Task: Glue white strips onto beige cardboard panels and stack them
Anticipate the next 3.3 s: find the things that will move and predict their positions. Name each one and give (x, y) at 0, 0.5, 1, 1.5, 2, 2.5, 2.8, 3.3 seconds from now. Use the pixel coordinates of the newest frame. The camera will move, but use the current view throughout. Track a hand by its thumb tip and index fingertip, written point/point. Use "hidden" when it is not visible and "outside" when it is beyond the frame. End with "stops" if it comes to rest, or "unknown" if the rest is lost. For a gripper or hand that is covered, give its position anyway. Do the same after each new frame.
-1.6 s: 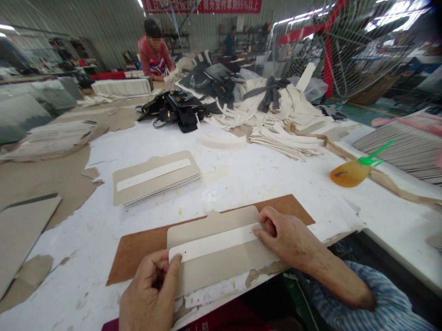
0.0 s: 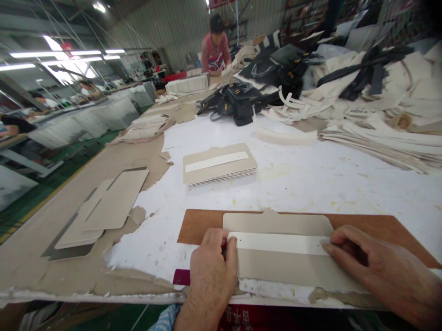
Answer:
white strip: (278, 243) (280, 244) (279, 240) (282, 239) (286, 251) (259, 221) (211, 160) (212, 164)
beige cardboard panel: (280, 248) (280, 248) (280, 248) (280, 248) (282, 251) (261, 221) (216, 163) (215, 166)
left hand: (227, 238)/(229, 246) (229, 241)/(239, 242) (271, 289)/(258, 237) (264, 272)/(243, 242) (220, 263)/(219, 236) (190, 248)/(186, 218) (176, 178)/(168, 166) (181, 166)/(178, 166)
right hand: (328, 247)/(335, 253) (330, 244)/(330, 252) (360, 274)/(307, 240) (366, 277)/(326, 249) (340, 258)/(332, 238) (311, 189)/(311, 178) (249, 152)/(253, 143) (242, 146)/(244, 146)

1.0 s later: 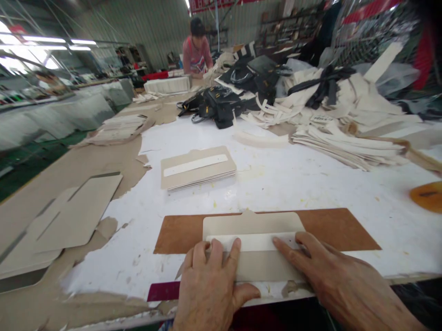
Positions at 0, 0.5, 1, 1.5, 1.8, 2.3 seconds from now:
white strip: (254, 242) (256, 241) (259, 252) (229, 227) (185, 165) (189, 168)
beige cardboard panel: (254, 246) (254, 246) (258, 251) (236, 225) (194, 167) (194, 170)
left hand: (249, 290)/(236, 240) (241, 275)/(222, 246) (199, 271)/(197, 243) (163, 261)/(161, 228) (150, 185)/(142, 172) (157, 171)/(155, 171)
right hand: (322, 264)/(279, 238) (327, 267)/(295, 245) (307, 251)/(301, 234) (280, 190)/(280, 180) (226, 156)/(230, 147) (221, 150)/(223, 149)

